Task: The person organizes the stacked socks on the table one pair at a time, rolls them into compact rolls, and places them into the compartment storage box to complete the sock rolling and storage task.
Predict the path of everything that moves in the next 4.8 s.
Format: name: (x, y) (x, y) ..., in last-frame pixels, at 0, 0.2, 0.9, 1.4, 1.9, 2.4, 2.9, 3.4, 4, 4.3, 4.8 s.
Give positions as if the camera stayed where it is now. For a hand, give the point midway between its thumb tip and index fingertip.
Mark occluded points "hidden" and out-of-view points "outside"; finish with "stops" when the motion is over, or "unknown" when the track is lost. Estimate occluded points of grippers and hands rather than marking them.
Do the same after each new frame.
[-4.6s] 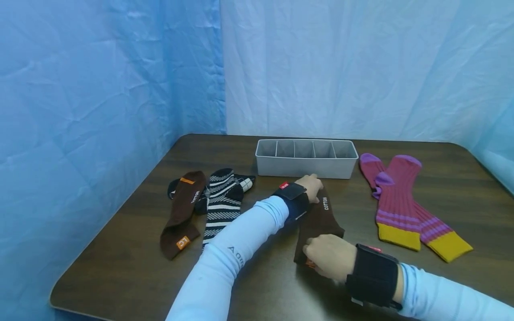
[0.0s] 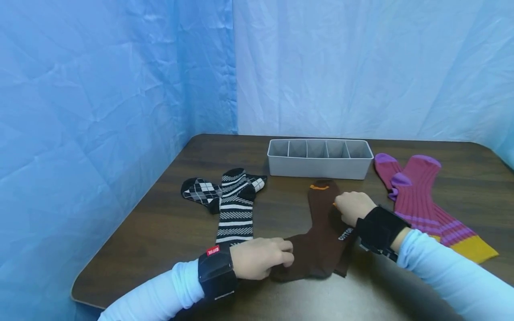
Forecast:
brown sock with orange marks: (320, 210) (320, 210) (320, 210) (320, 210) hidden hidden hidden hidden (329, 243) stops
brown sock with orange marks: (320, 250) (320, 248) (342, 225) (338, 224) (336, 220) (333, 220) (332, 223) (333, 221) (332, 216) stops
left hand: (281, 268) (279, 261) (348, 282) (337, 273) (341, 268) (337, 267) (334, 269) (338, 265) (323, 260) (321, 262) (322, 254)
right hand: (340, 211) (341, 211) (335, 171) (329, 176) (326, 172) (325, 179) (324, 182) (320, 189) (339, 254) (339, 266) (336, 273)

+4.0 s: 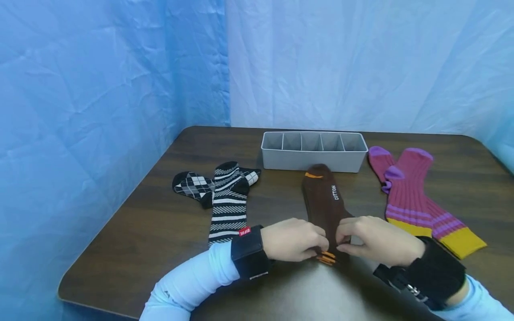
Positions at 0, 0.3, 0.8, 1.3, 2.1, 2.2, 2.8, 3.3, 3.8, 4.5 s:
brown sock with orange marks: (329, 245) (329, 247) (326, 247) (320, 246) (320, 245) (321, 245) (321, 244) (318, 236) (316, 240) (320, 242)
brown sock with orange marks: (327, 210) (328, 212) (327, 211) (317, 209) (316, 206) (316, 205) (317, 207) (316, 204) (312, 212) (308, 208)
left hand: (318, 255) (316, 257) (316, 249) (308, 244) (306, 247) (305, 250) (306, 244) (302, 237) (301, 242) (310, 248)
right hand: (334, 248) (333, 260) (330, 267) (322, 249) (327, 247) (327, 248) (328, 256) (323, 246) (324, 250) (319, 237)

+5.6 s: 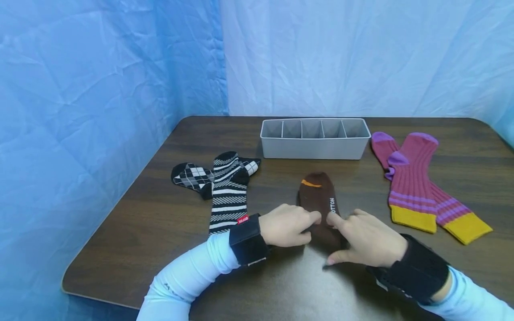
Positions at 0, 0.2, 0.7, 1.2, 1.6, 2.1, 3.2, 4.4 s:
brown sock with orange marks: (319, 204) (318, 205) (321, 211) (320, 206) (322, 208) (321, 208) (323, 221) (322, 226)
right hand: (326, 245) (326, 239) (326, 241) (326, 229) (328, 233) (326, 237) (328, 236) (327, 245)

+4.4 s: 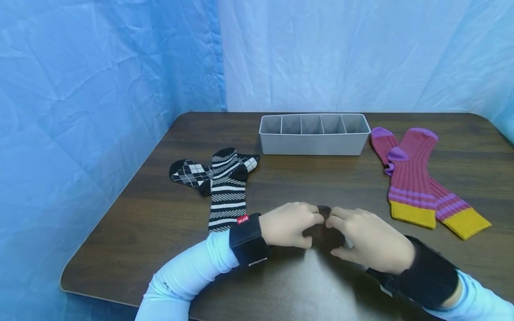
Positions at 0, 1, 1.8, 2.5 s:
brown sock with orange marks: (321, 228) (331, 226) (323, 220) (311, 218)
brown sock with orange marks: (322, 223) (331, 226) (323, 219) (311, 218)
left hand: (313, 233) (313, 236) (311, 220) (308, 218)
right hand: (327, 242) (322, 233) (320, 223) (316, 222)

